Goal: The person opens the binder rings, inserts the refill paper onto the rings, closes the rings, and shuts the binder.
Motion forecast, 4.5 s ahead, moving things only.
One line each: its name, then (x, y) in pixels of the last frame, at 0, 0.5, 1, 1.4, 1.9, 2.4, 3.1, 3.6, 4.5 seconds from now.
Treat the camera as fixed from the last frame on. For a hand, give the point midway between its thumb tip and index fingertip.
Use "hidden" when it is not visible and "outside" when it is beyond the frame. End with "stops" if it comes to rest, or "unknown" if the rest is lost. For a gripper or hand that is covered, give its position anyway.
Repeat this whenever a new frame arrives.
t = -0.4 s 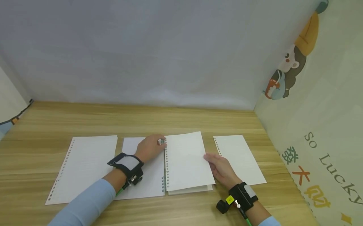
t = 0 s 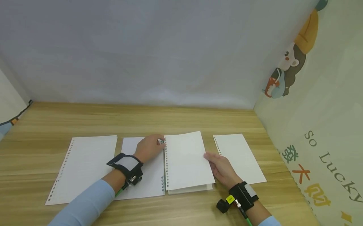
left hand: (164, 141) (163, 140) (163, 140) (164, 141) (164, 141) (164, 146) (167, 171) (168, 172) (168, 175)
right hand: (201, 152) (202, 152) (201, 149) (201, 147) (201, 149) (202, 150) (203, 151) (204, 149) (170, 183)

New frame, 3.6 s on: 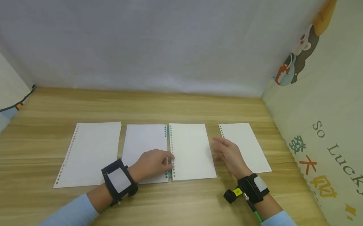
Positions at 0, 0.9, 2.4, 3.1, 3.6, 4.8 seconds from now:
left hand: (172, 161) (172, 164) (172, 163) (180, 150) (208, 146) (222, 148)
right hand: (209, 139) (174, 171) (177, 166) (189, 158) (235, 142) (251, 142)

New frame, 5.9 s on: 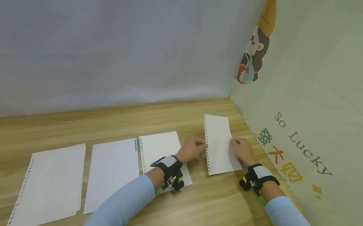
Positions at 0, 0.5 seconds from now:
white punched refill sheet: (220, 144) (209, 144)
left hand: (204, 145) (189, 141)
right hand: (226, 138) (218, 137)

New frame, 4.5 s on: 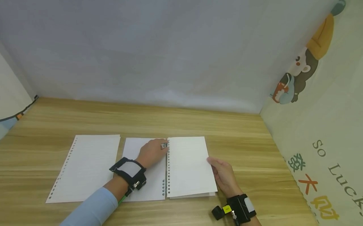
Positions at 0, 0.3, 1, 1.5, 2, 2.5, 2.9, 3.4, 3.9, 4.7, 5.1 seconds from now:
left hand: (167, 143) (166, 144) (167, 145) (166, 147) (168, 170) (170, 174) (169, 176) (170, 179) (170, 180) (144, 170) (113, 166)
right hand: (204, 156) (203, 156) (205, 155) (205, 155) (205, 156) (205, 161) (207, 162) (180, 174) (172, 180) (156, 167) (129, 172)

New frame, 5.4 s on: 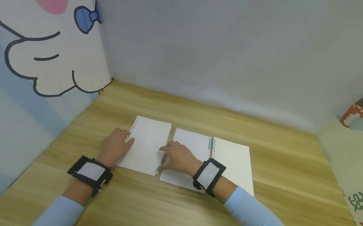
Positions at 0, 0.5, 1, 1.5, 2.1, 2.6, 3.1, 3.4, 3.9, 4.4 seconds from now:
white punched refill sheet: (145, 144) (145, 145) (148, 140) (144, 135) (149, 135) (162, 133) (182, 139) (195, 142) (216, 152) (226, 159)
left hand: (132, 136) (127, 144) (126, 136) (125, 139) (136, 132) (152, 127) (166, 136) (176, 138) (196, 144) (205, 149)
right hand: (158, 157) (157, 161) (156, 160) (158, 149) (169, 149) (183, 137) (201, 138) (215, 142) (235, 150) (244, 157)

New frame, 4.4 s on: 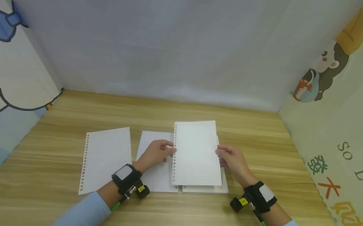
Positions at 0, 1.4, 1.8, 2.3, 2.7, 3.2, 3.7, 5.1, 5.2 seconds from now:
white punched refill sheet: (196, 153) (202, 159) stops
left hand: (173, 146) (180, 147) (180, 146) (181, 145) (180, 145) (179, 141) (180, 141) (182, 170) (182, 170)
right hand: (212, 147) (217, 153) (217, 155) (216, 156) (216, 156) (216, 156) (217, 155) (219, 156) (220, 157)

